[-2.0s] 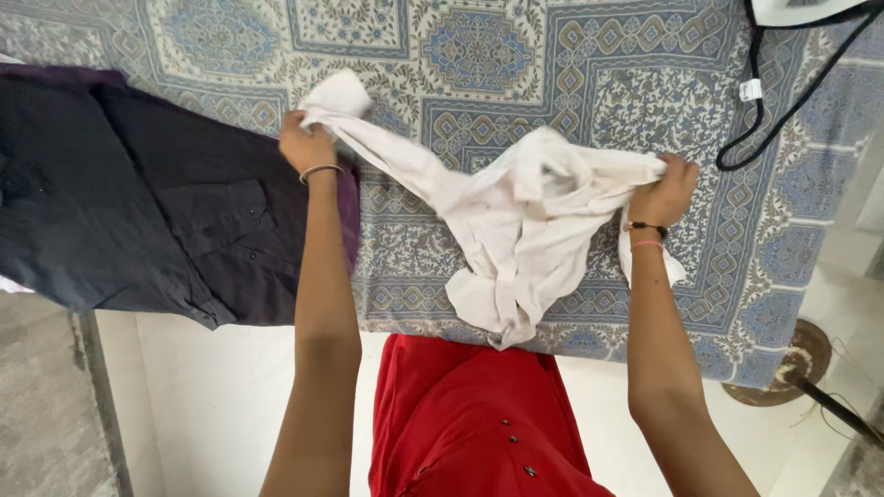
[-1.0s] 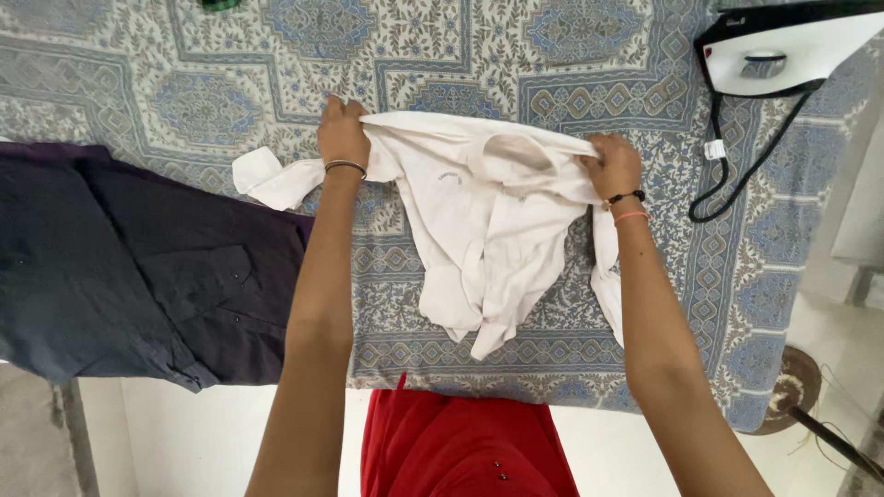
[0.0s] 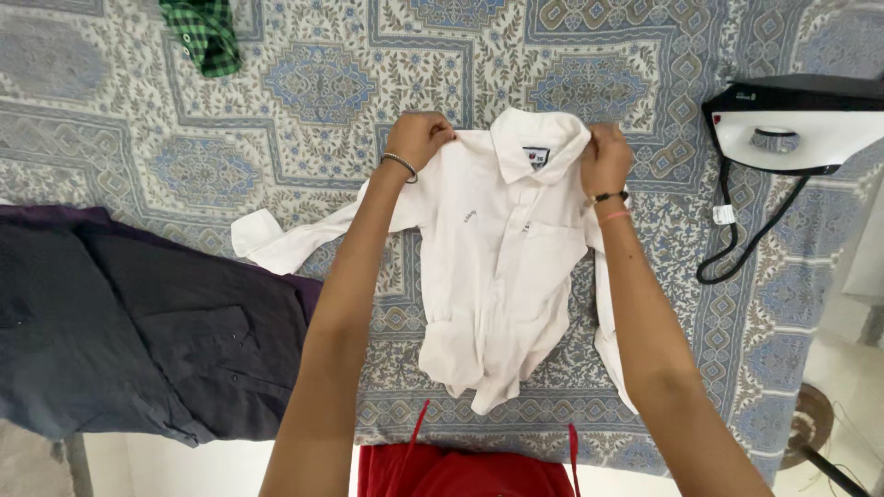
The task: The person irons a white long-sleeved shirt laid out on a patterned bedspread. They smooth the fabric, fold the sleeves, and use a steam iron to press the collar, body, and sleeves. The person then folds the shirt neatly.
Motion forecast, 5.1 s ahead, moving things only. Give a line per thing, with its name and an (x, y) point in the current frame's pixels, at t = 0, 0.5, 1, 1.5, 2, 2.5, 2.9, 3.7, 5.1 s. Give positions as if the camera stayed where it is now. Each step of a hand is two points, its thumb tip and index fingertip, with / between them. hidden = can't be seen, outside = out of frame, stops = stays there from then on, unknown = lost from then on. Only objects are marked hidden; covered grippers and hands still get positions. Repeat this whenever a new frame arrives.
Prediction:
white long-sleeved shirt: (500, 255) (497, 205) (494, 199) (503, 221) (505, 235) (503, 234) (506, 247) (506, 262) (503, 275)
left hand: (452, 139)/(446, 137) (438, 101)/(429, 76) (452, 325)/(434, 314) (400, 307)/(390, 304) (401, 335)/(393, 331) (402, 335)/(396, 335) (402, 341)/(403, 339) (394, 362)/(392, 357) (387, 365)/(391, 358)
right hand: (591, 145)/(585, 132) (554, 114)/(569, 76) (543, 324)/(558, 301) (595, 338)/(595, 315) (617, 344)/(618, 334) (560, 311)/(562, 300) (524, 303)/(545, 311) (571, 359)/(578, 348) (479, 369)/(488, 365)

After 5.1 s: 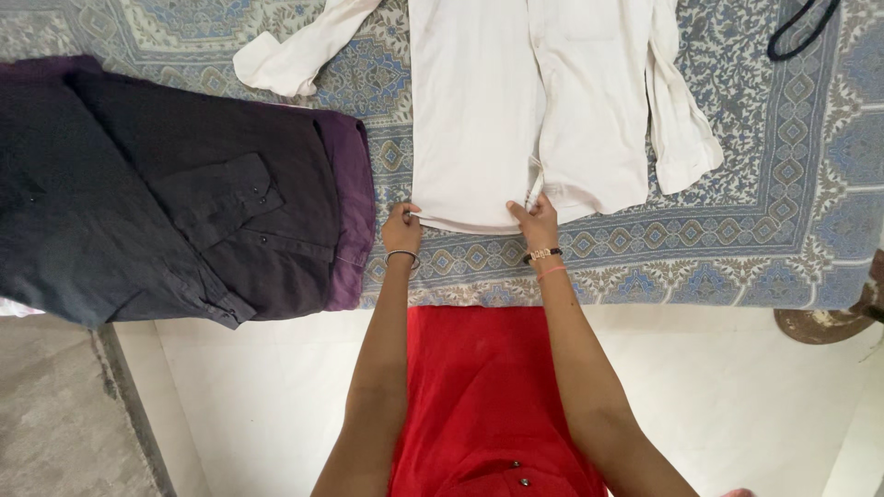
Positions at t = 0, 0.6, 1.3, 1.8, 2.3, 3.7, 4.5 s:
white long-sleeved shirt: (528, 90) (540, 83) (531, 75) (536, 60) (520, 52) outside outside
left hand: (410, 219)/(414, 211) (491, 237)/(505, 222) (510, 233)/(521, 211) (538, 106)/(525, 102) (525, 106)/(514, 109) (188, 31)/(172, 17) outside
right hand: (510, 203)/(519, 202) (545, 209)/(560, 201) (598, 198)/(607, 188) (644, 186)/(658, 178) (680, 97)/(683, 73) outside outside

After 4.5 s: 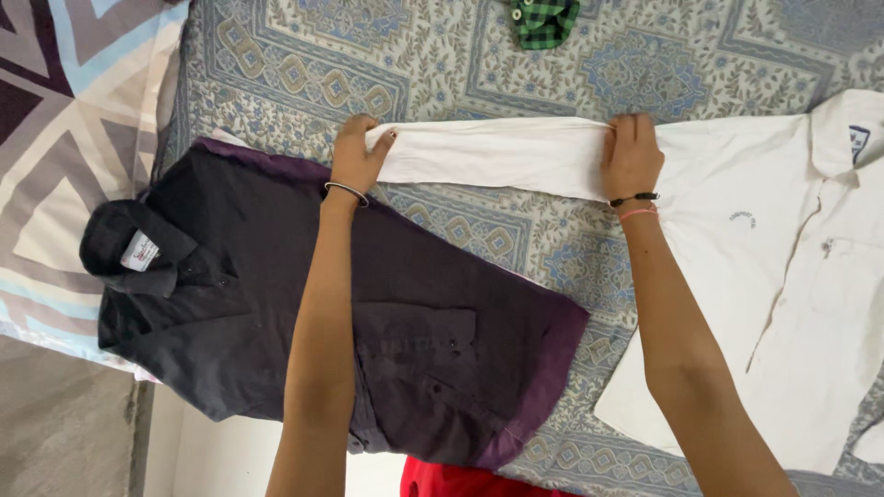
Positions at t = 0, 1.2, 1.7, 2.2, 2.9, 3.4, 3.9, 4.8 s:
white long-sleeved shirt: (773, 283) (757, 273) (763, 280) (765, 291) (806, 305) (788, 289) (814, 303) (779, 324)
left hand: (391, 134)/(378, 126) (370, 129)/(361, 119) (533, 177)/(532, 140) (576, 160)/(567, 120) (603, 161)/(575, 115) (754, 182)/(764, 138) (763, 186)/(772, 134) (684, 433)/(693, 400)
right hand: (608, 133)/(612, 125) (551, 155)/(575, 120) (546, 161)/(569, 122) (579, 163)/(584, 129) (740, 160)/(789, 122) (846, 87)/(849, 109) (832, 220)/outside (735, 427)/(755, 400)

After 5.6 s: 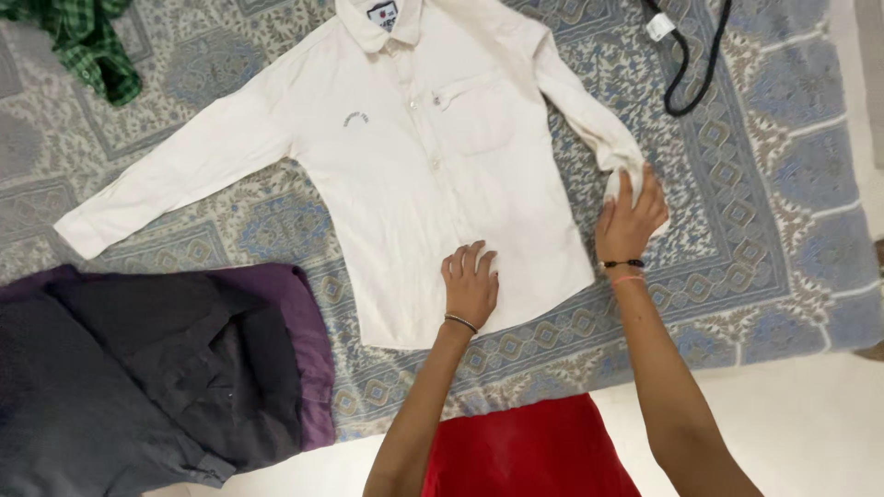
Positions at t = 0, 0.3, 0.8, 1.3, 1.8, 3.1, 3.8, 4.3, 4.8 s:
white long-sleeved shirt: (439, 173) (444, 153) (450, 127) (458, 117) (456, 113) (446, 123) (437, 113) (456, 88) (494, 68)
black iron power cord: (692, 105) (692, 105) (705, 65) outside stops
left hand: (496, 277)/(493, 256) (579, 173)/(577, 149) (633, 72)/(632, 47) (604, 82)/(612, 59) (608, 71)/(617, 37) (518, 19)/(517, 18) outside outside (705, 35)/(698, 32)
right hand: (605, 206)/(619, 176) (672, 143)/(667, 124) (673, 63)/(680, 50) (687, 56)/(688, 32) (733, 82)/(729, 58) (732, 91)/(745, 65) (748, 94)/(756, 96) (791, 91)/(789, 96) (808, 61)/(803, 62)

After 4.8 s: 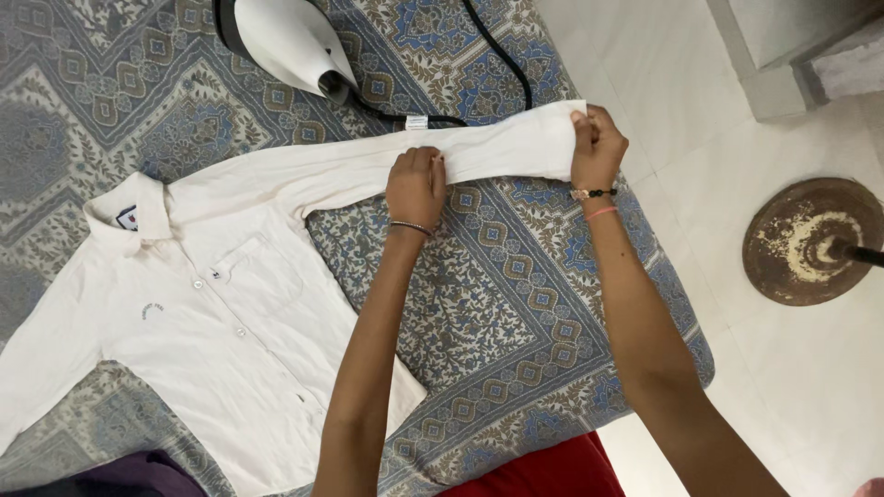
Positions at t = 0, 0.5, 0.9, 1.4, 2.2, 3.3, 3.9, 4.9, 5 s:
black iron power cord: (461, 123) (480, 115) (454, 24) (505, 126) stops
left hand: (442, 159)/(438, 155) (455, 107)/(458, 107) (408, 14)/(406, 9) (464, 121)/(489, 61) (446, 132)/(436, 113) (461, 170)/(463, 144) (513, 158)/(511, 143) (468, 158)/(463, 121) (472, 157)/(467, 117)
right hand: (575, 114)/(574, 113) (566, 127)/(574, 124) (568, 132)/(573, 127) (563, 130)/(569, 128) (574, 103)/(576, 101) (581, 137)/(579, 131) (577, 148)/(598, 110) (572, 126)/(567, 120) (574, 126)/(570, 120)

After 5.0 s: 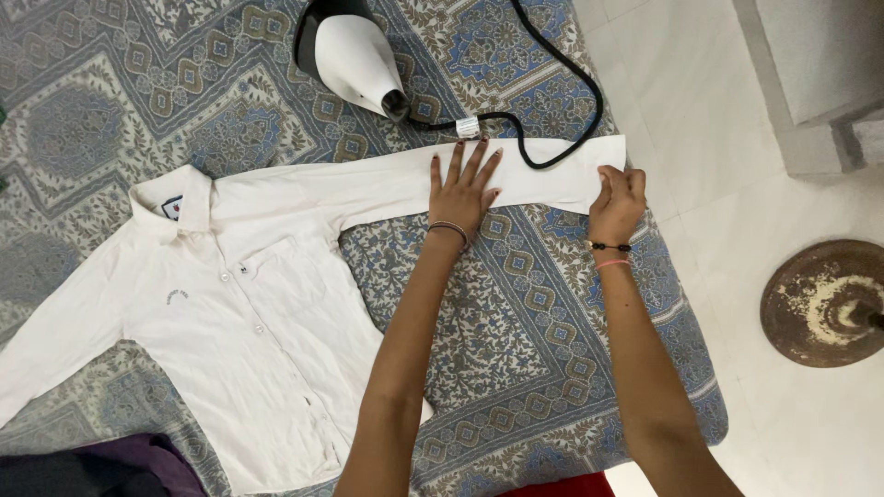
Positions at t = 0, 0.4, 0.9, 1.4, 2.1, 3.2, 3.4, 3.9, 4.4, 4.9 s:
black iron power cord: (543, 164) (551, 134) (550, 60) (540, 82) stops
left hand: (499, 189)/(499, 149) (502, 192)/(497, 150) (499, 194)/(492, 155) (379, 242)/(371, 239) (366, 245)/(370, 245) (331, 149)/(331, 128) (352, 152)/(344, 141) (434, 204)/(413, 162) (438, 209)/(407, 165) (344, 212)/(323, 191)
right hand: (604, 173)/(601, 167) (569, 128)/(569, 127) (554, 92)/(583, 36) (522, 220)/(520, 190) (525, 219)/(523, 188) (529, 168)/(552, 146) (525, 168)/(551, 141) (474, 208)/(475, 175) (498, 182)/(510, 146) (434, 150)/(453, 103)

